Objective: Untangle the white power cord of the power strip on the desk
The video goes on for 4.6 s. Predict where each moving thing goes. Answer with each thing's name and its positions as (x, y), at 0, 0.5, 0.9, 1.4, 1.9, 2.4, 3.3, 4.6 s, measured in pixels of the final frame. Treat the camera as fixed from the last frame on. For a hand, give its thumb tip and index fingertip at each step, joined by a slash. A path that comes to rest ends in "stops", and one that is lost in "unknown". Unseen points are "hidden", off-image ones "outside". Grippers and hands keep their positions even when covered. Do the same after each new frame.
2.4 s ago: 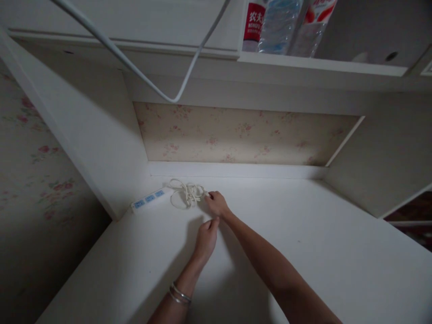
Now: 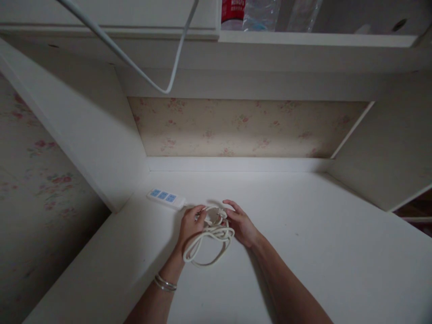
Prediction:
right hand: (227, 212)/(223, 204) (224, 212)/(220, 205) (222, 215)/(220, 207) (220, 215)/(218, 208) (220, 215)/(221, 208) (221, 211)/(225, 215) (226, 208)/(226, 209) (217, 223)/(216, 222)

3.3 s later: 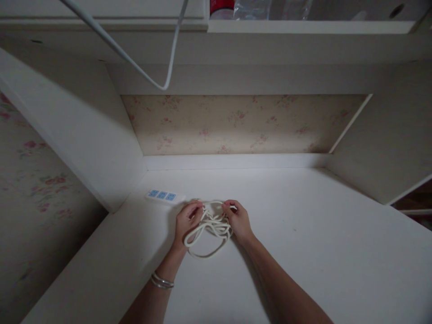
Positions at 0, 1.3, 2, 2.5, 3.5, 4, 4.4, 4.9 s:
white power strip with cord: (209, 223) (207, 223) (209, 222) (211, 220) (219, 224) (220, 220) stops
left hand: (202, 209)/(202, 206) (207, 209)/(208, 206) (201, 205)/(202, 204) (202, 205)/(203, 203) (220, 223)/(221, 216) (220, 230)/(219, 207) (212, 225)/(218, 209) (215, 224)/(219, 208)
right hand: (223, 205)/(224, 206) (214, 220)/(213, 220) (216, 212)/(218, 219) (228, 202)/(223, 209) (232, 199)/(226, 203) (237, 196)/(234, 198) (235, 197)/(232, 197) (226, 204)/(221, 204)

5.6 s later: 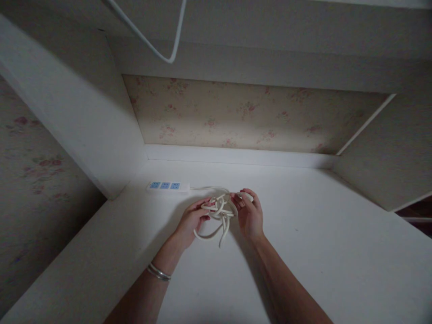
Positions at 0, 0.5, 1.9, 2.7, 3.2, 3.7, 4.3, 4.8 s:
white power strip with cord: (220, 211) (218, 212) (216, 222) (214, 211) (214, 208) (215, 205) stops
left hand: (213, 208)/(213, 199) (213, 216)/(215, 199) (215, 205)/(216, 203) (196, 192)/(198, 197) (185, 194)/(189, 189) (191, 192)/(186, 188) (193, 193)/(183, 188) (194, 194)/(184, 191)
right hand: (243, 196)/(245, 191) (245, 195)/(243, 190) (220, 209)/(218, 212) (229, 200)/(226, 202) (225, 210)/(224, 200) (230, 200)/(232, 195) stops

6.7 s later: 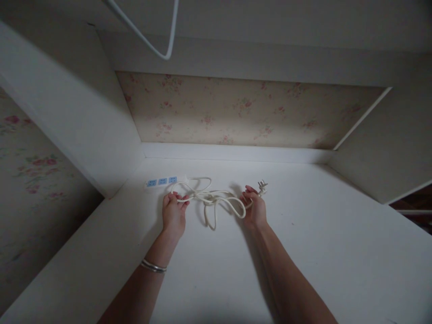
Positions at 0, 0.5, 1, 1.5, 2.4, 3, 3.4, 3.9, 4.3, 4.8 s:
white power strip with cord: (209, 196) (210, 196) (210, 196) (211, 198) (213, 197) (212, 202) (212, 203) stops
left hand: (176, 191)/(177, 194) (179, 195)/(178, 195) (182, 197)/(185, 192) (187, 206)/(197, 200) (201, 201)/(206, 195) (198, 193)/(203, 192) (201, 196)/(204, 195) (203, 199)/(206, 196) (204, 199)/(207, 195) (211, 201)/(211, 202)
right hand: (246, 193)/(247, 188) (245, 195)/(252, 187) (249, 188)/(243, 192) (253, 186)/(249, 188) (259, 185)/(258, 184) (254, 185)/(253, 182) (251, 186)/(249, 182) (242, 189)/(242, 184) (253, 185)/(251, 178) (233, 195)/(230, 189)

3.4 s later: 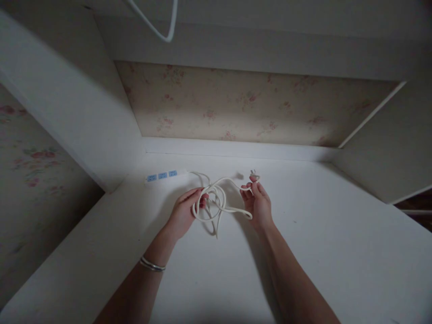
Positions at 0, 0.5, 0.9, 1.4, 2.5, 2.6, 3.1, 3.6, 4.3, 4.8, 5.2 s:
left hand: (203, 192)/(206, 191) (204, 195)/(207, 192) (205, 196)/(208, 191) (212, 197)/(212, 199) (207, 192)/(209, 198) (209, 193)/(212, 198) (204, 192)/(208, 199) (194, 190)/(196, 195) (205, 199)/(210, 204) (208, 204)/(213, 201) (209, 202)/(214, 200)
right hand: (253, 183)/(252, 178) (244, 186)/(244, 181) (256, 182)/(254, 175) (235, 191)/(232, 185) (221, 204)/(216, 194) (217, 208)/(212, 196) (224, 198)/(221, 197) (238, 190)/(236, 188) (226, 199)/(224, 194) (235, 198)/(230, 194) (234, 200)/(229, 195)

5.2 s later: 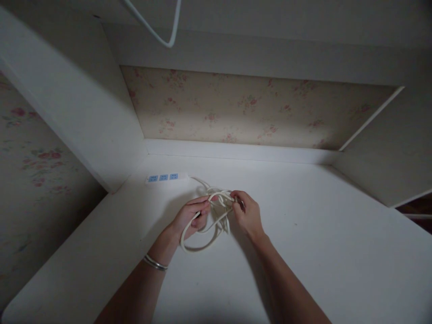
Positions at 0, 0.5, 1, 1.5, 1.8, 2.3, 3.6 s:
white power strip with cord: (217, 206) (214, 202) (213, 203) (213, 203) (214, 204) (214, 205) (211, 198)
left hand: (210, 203)/(215, 201) (206, 199)/(211, 195) (209, 197)/(212, 200) (204, 193)/(208, 191) (211, 201)/(213, 194) (211, 202)/(212, 198) (196, 188)/(199, 192)
right hand: (234, 202)/(229, 196) (235, 194)/(236, 188) (235, 198)/(237, 188) (232, 202)/(229, 195) (236, 193)/(235, 194) (235, 196)/(241, 192) (233, 199)/(227, 194)

